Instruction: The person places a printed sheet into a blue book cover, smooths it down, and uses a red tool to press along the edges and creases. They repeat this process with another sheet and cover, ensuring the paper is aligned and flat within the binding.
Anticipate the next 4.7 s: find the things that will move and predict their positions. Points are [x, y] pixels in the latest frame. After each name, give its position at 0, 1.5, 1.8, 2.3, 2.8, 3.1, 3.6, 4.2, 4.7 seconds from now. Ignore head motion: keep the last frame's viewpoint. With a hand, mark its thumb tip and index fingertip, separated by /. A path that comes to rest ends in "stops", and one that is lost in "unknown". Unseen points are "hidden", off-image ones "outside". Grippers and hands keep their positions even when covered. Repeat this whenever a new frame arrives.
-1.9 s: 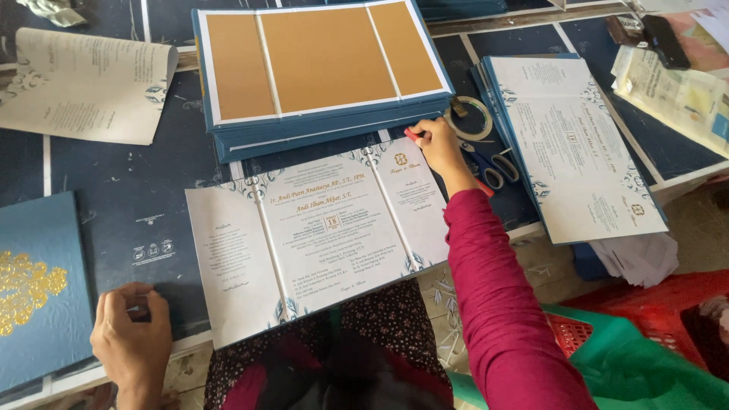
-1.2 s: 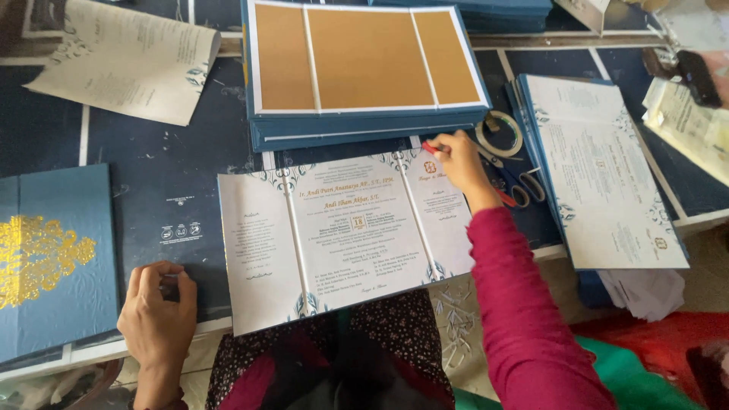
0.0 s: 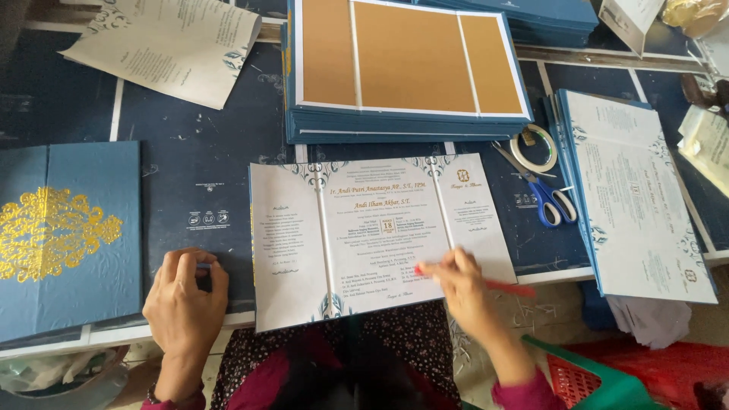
red creasing tool: [474, 281] [391, 233] [365, 210] [350, 177] [324, 248] [312, 204] [296, 202] [391, 204] [455, 205]
left hand: [208, 263]/[210, 264] [215, 268]/[208, 267] [211, 268]/[206, 269] [209, 267]/[208, 252] [208, 270]/[205, 255] [207, 270]/[205, 256] [258, 301]/[264, 262] [256, 288]/[262, 267] [254, 284]/[255, 274]
right hand: [433, 273]/[417, 259] [352, 230]/[338, 233] [322, 205]/[313, 204] [309, 173]/[297, 167] [287, 250]/[256, 254] [266, 200]/[250, 202] [255, 182]/[253, 178] [402, 172]/[400, 175] [451, 172]/[453, 159]

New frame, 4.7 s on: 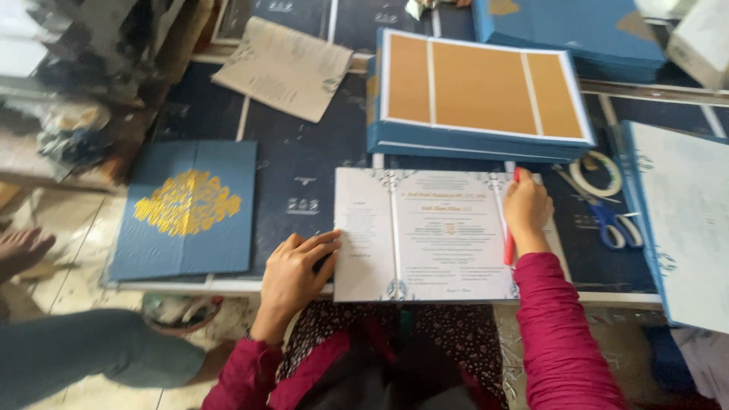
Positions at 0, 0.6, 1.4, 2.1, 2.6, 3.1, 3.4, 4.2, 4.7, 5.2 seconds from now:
red creasing tool: [513, 216] [493, 256] [455, 334] [478, 333] [570, 346] [580, 242] [574, 233] [707, 330] [727, 360] outside
blue cover with printed sheet inside: [451, 236] [451, 236] [451, 236] [451, 236] [451, 236] [451, 236] [451, 236] [491, 240] outside [726, 233]
left hand: [337, 255]/[339, 248] [314, 244]/[312, 226] [355, 304]/[360, 273] [354, 296]/[361, 268] [354, 295]/[362, 267] [356, 298]/[361, 267] [342, 298]/[350, 263] [326, 175]/[317, 159] [429, 136]/[429, 124] [427, 127]/[426, 122]
right hand: [511, 185]/[513, 174] [342, 271]/[330, 267] [437, 314]/[437, 292] [469, 311]/[477, 278] [544, 311]/[546, 284] [551, 215]/[542, 198] [561, 205]/[559, 186] [665, 310]/[665, 313] outside outside

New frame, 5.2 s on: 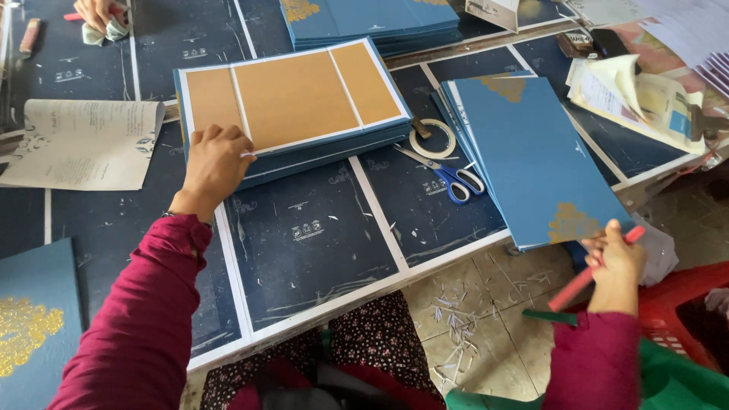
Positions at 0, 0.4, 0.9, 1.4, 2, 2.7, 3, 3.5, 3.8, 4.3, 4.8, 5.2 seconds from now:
red creasing tool: [596, 269] [567, 345] [479, 320] [420, 328] [424, 332] [466, 328] [466, 310] [447, 289] [457, 259] [380, 187] [380, 203] [427, 302]
blue cover with bare brown inner panels: [296, 97] [295, 90] [299, 205] [295, 252] [299, 249] [293, 247] [288, 251] [285, 255] stops
left hand: [251, 156]/[248, 152] [241, 127]/[237, 123] [263, 292]/[253, 264] [276, 339]/[271, 333] [281, 331]/[273, 329] [253, 320]/[264, 325] [237, 324]/[230, 326] [146, 337]/[159, 328] [123, 350]/[122, 350] [268, 329]/[280, 307] [352, 293]/[340, 244] [360, 299]/[360, 254]
right hand: [609, 220]/[598, 236] [565, 290]/[549, 301] [455, 281]/[453, 287] [394, 295]/[396, 297] [394, 300]/[396, 301] [448, 281]/[442, 300] [450, 265]/[445, 281] [435, 252]/[425, 261] [436, 227]/[432, 227] [334, 175]/[346, 174] [330, 192]/[339, 194] [371, 289]/[389, 293]

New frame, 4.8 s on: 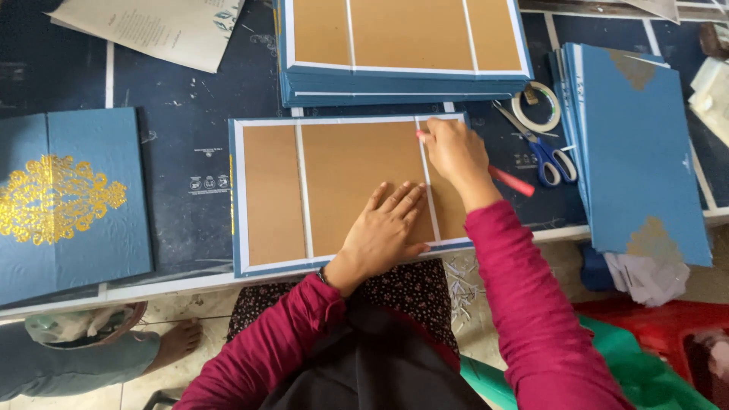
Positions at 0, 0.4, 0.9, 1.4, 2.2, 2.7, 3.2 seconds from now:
red creasing tool: [476, 164] [512, 282] [510, 270] [392, 280] [382, 189] [362, 141] [380, 191]
left hand: [425, 250]/[426, 197] [435, 258]/[445, 213] [434, 256]/[446, 216] [326, 279]/[315, 204] [324, 280]/[313, 204] [324, 282]/[311, 206] [309, 233]/[310, 204]
right hand: [425, 137]/[432, 142] [452, 252]/[468, 261] [446, 240]/[453, 241] [322, 268]/[333, 264] [324, 166]/[337, 172] [302, 123]/[305, 121] [319, 173]/[337, 171]

